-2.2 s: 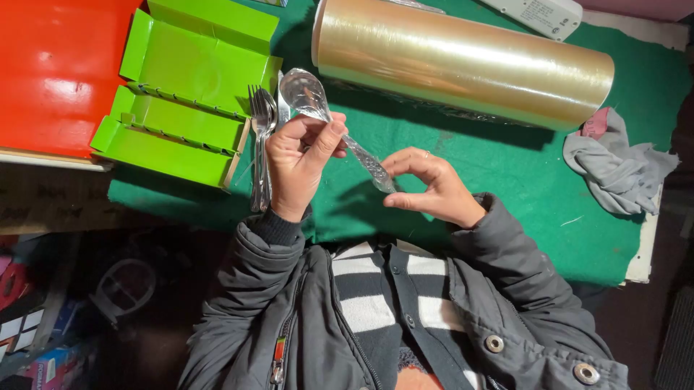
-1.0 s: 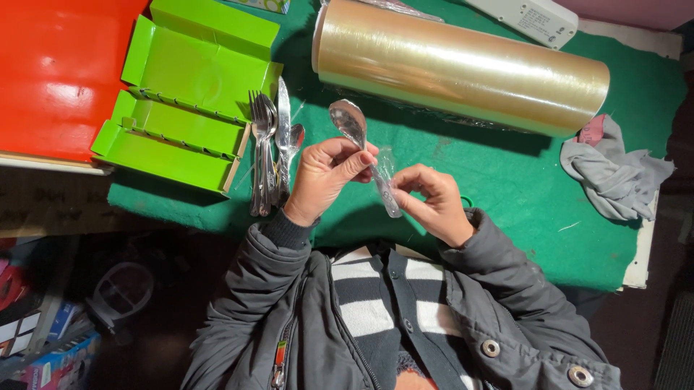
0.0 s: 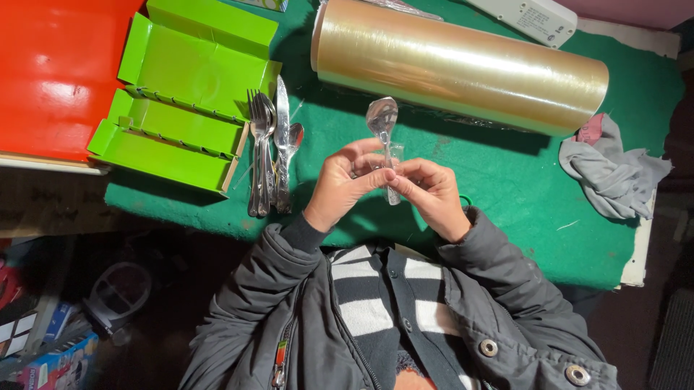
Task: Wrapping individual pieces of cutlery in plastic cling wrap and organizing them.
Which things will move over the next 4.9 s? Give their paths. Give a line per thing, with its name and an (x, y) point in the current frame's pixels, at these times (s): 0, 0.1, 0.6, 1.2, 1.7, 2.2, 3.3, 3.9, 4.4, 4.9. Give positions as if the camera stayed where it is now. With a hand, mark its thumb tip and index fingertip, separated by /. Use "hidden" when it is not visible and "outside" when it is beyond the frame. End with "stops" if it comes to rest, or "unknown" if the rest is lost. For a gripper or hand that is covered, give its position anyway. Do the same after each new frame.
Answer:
metal spoon wrapped in cling film: (387, 153) (387, 153) (380, 152) (372, 145) (378, 150) (387, 158) (394, 163) stops
left hand: (385, 174)/(384, 144) (388, 171)/(390, 152) (382, 160)/(381, 158) (373, 152)/(371, 148) (379, 157)/(378, 154) (387, 166)/(386, 164) (386, 173)/(392, 163) (391, 169)/(392, 170) (389, 166)/(389, 164) (390, 164)/(391, 163)
right hand: (396, 182)/(391, 176) (396, 182)/(391, 175) (391, 183)/(388, 179) (411, 171)/(397, 169) (401, 184)/(396, 185) (392, 188)/(400, 188) (397, 185)/(402, 189) (395, 190)/(402, 192) (397, 190)/(403, 190) (402, 174)/(403, 163)

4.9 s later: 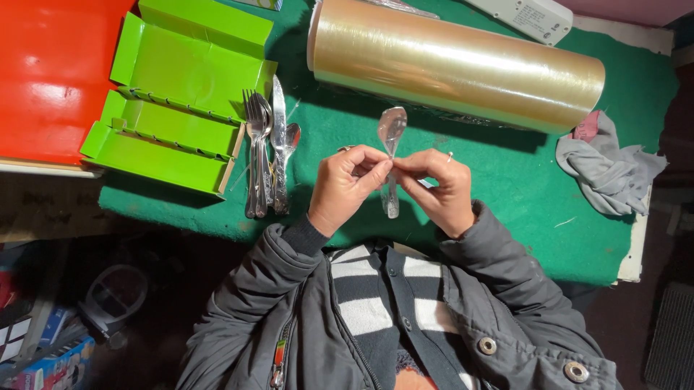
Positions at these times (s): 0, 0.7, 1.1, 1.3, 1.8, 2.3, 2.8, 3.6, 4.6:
metal spoon wrapped in cling film: (391, 163) (400, 161) (393, 163) (388, 166) (380, 161) (383, 161) (370, 154) (362, 153) (374, 161)
left hand: (387, 165)/(388, 163) (363, 147)/(377, 145) (384, 168)/(389, 169) (386, 170)/(388, 167) (382, 161)/(378, 160) (383, 161)/(381, 161) (374, 154)/(370, 154) (361, 150)/(361, 146) (375, 162)/(374, 156)
right hand: (400, 174)/(400, 163) (405, 174)/(402, 172) (398, 176)/(395, 173) (394, 181)/(391, 176) (390, 187)/(394, 173) (393, 179)/(390, 175) (394, 181)/(384, 172) (399, 176)/(395, 178) (394, 180)/(390, 188)

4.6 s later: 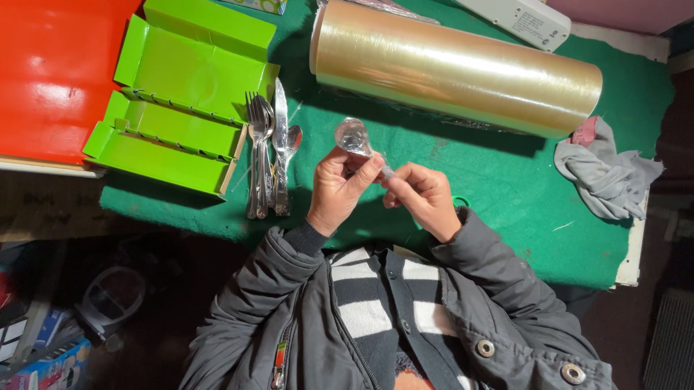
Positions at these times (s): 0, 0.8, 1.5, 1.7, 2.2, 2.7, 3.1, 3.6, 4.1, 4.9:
metal spoon wrapped in cling film: (375, 163) (380, 164) (388, 170) (390, 172) (381, 168) (366, 159) (359, 155) (370, 162) (356, 155) (297, 151)
left hand: (377, 163)/(375, 158) (380, 164)/(374, 154) (388, 174)/(386, 157) (392, 178)/(391, 155) (385, 169)/(383, 167) (363, 154)/(364, 146) (359, 153)/(365, 149) (372, 161)/(372, 157) (355, 150)/(359, 147) (307, 145)/(299, 145)
right hand: (395, 182)/(391, 190) (395, 180)/(393, 170) (398, 179)/(396, 169) (398, 178)/(399, 172) (394, 178)/(397, 170) (396, 183)/(394, 183) (412, 170)/(402, 160) (388, 184)/(384, 201) (390, 187)/(391, 199) (382, 199)/(379, 204)

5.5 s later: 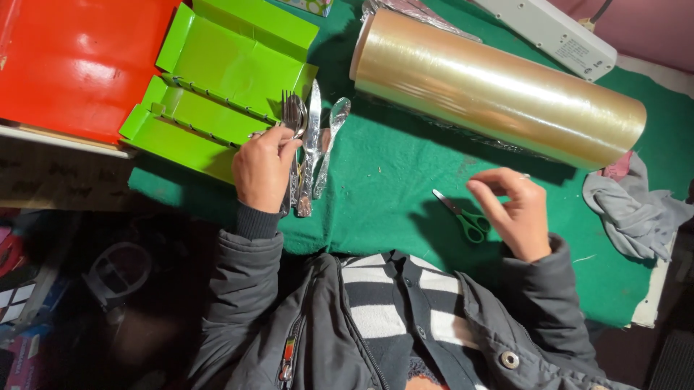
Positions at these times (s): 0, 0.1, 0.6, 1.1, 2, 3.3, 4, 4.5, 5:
metal spoon wrapped in cling film: (330, 146) (330, 146) (330, 146) (330, 146) (330, 146) (330, 146) (330, 146) (330, 146) (319, 157)
metal fork: (288, 152) (288, 152) (289, 148) (287, 150) (362, 211) stops
large roll of cling wrap: (498, 89) (498, 89) (498, 89) (498, 89) (498, 89) (490, 81) (481, 81) (483, 72) (478, 73)
left hand: (299, 140)/(289, 136) (293, 147)/(284, 150) (294, 151)/(282, 154) (295, 152)/(284, 147) (351, 102)/(334, 78) (353, 83)/(333, 41) (347, 90)/(342, 70) (353, 99)/(335, 76) (317, 108)/(315, 93)
right hand: (472, 185)/(476, 181) (484, 185)/(488, 182) (473, 192)/(477, 189) (467, 202)/(474, 193) (552, 171)/(574, 172) (578, 155)/(588, 150) (612, 130)/(598, 133) (622, 110)/(607, 110) (616, 111)/(602, 109)

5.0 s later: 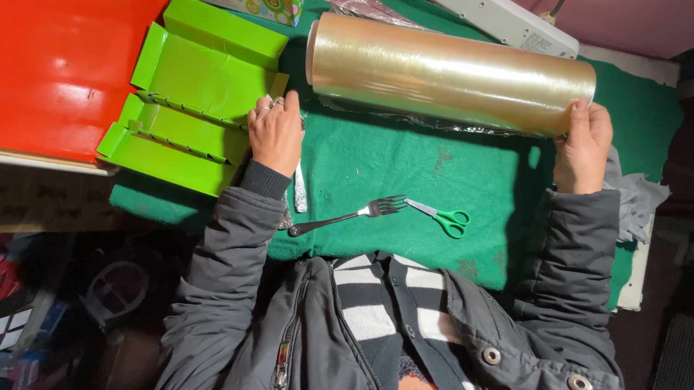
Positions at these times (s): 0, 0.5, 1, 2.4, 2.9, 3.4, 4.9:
metal spoon wrapped in cling film: (298, 169) (298, 188) (298, 202) (298, 202) (298, 202) (298, 202) hidden
left hand: (294, 118)/(291, 105) (349, 127)/(342, 115) (341, 118)/(347, 121) (323, 105)/(327, 106) stops
right hand: (584, 103)/(571, 102) (595, 122)/(618, 110) (499, 141)/(481, 143) (514, 143)/(513, 145) (520, 143)/(513, 144) (514, 141)/(511, 146) (508, 144)/(502, 151)

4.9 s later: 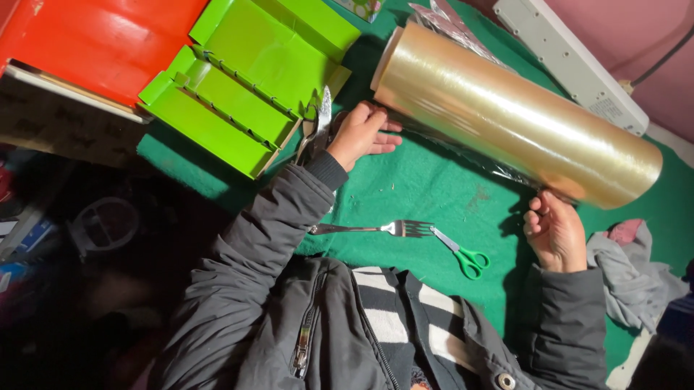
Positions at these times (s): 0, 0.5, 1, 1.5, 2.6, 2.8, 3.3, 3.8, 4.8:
right hand: (551, 193)/(543, 199) (554, 195)/(541, 200) (549, 197)/(542, 203) (547, 199)/(537, 202) (579, 206)/(564, 199) (584, 205)/(566, 194) (568, 199)/(557, 201) stops

